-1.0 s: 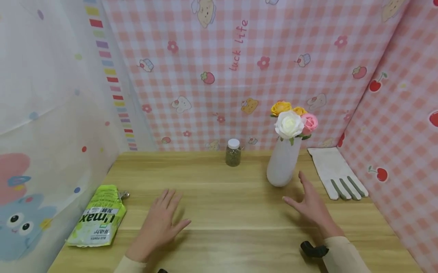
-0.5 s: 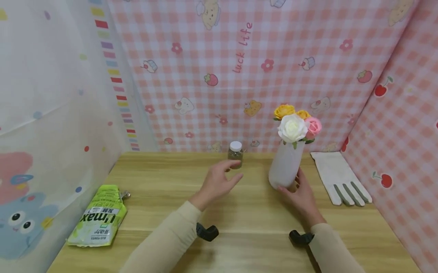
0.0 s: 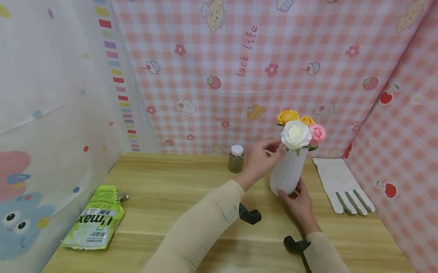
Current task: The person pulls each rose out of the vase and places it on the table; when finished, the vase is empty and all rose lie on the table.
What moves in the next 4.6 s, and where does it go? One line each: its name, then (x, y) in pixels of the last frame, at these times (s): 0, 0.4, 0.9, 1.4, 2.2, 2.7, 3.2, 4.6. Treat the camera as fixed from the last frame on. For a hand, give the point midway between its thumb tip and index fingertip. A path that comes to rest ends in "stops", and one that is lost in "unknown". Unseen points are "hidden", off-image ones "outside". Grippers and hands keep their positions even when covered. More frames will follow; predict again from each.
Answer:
white rose: (296, 135) (296, 135) (300, 137) (292, 129) (276, 113) (270, 110) (261, 100) (152, 133)
left hand: (279, 147) (291, 146) (294, 145) (289, 145) (285, 124) (281, 121) (276, 109) (172, 140)

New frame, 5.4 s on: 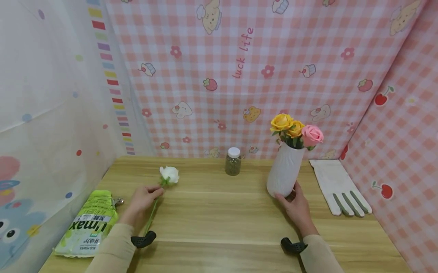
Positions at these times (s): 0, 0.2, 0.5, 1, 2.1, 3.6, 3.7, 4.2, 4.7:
white rose: (169, 176) (170, 180) (165, 180) (164, 180) (160, 178) stops
left hand: (165, 186) (164, 190) (163, 193) (155, 211) (147, 208) (146, 202) (148, 197) (206, 168) (260, 148)

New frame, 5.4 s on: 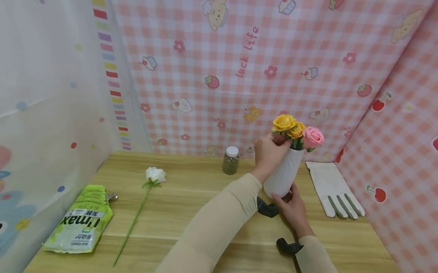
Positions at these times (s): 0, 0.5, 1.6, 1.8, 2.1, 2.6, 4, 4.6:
yellow rose: (284, 123) (282, 123) (272, 122) (274, 120) (275, 116) (255, 106) (172, 139) (175, 165)
left hand: (285, 140) (283, 139) (280, 134) (281, 133) (282, 129) (267, 119) (183, 150) (174, 176)

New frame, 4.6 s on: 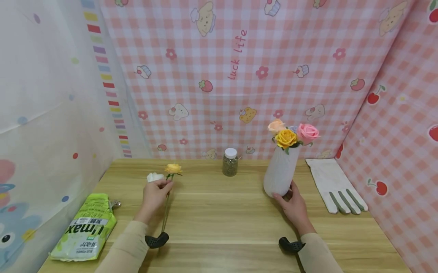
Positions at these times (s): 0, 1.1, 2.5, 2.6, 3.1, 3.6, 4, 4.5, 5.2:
yellow rose: (174, 169) (171, 186) (168, 189) stops
left hand: (174, 180) (170, 195) (168, 198) (168, 198) (170, 183) (211, 166) (260, 162) (297, 146) (303, 140)

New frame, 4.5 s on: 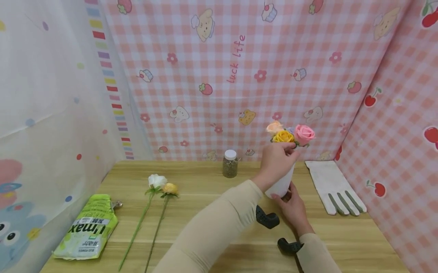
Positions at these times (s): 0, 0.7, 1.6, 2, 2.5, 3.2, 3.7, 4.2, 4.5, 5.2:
pink rose: (305, 134) (303, 134) (294, 121) (286, 122) (285, 125) (266, 118) (246, 114) (192, 125) (166, 140) (190, 167)
left hand: (294, 147) (300, 141) (295, 128) (286, 130) (284, 137) (272, 129) (258, 122) (211, 126) (186, 141) (196, 180)

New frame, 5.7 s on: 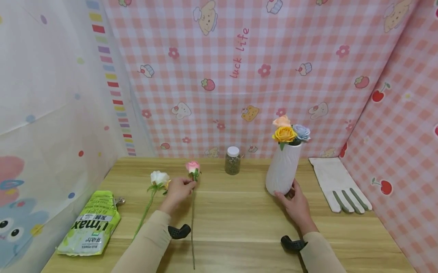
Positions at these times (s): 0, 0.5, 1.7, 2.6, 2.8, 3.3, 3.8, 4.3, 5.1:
pink rose: (193, 168) (195, 175) (192, 178) (187, 178) stops
left hand: (196, 181) (194, 185) (188, 211) (182, 214) (182, 213) (181, 213) (181, 205) (213, 174) (270, 144)

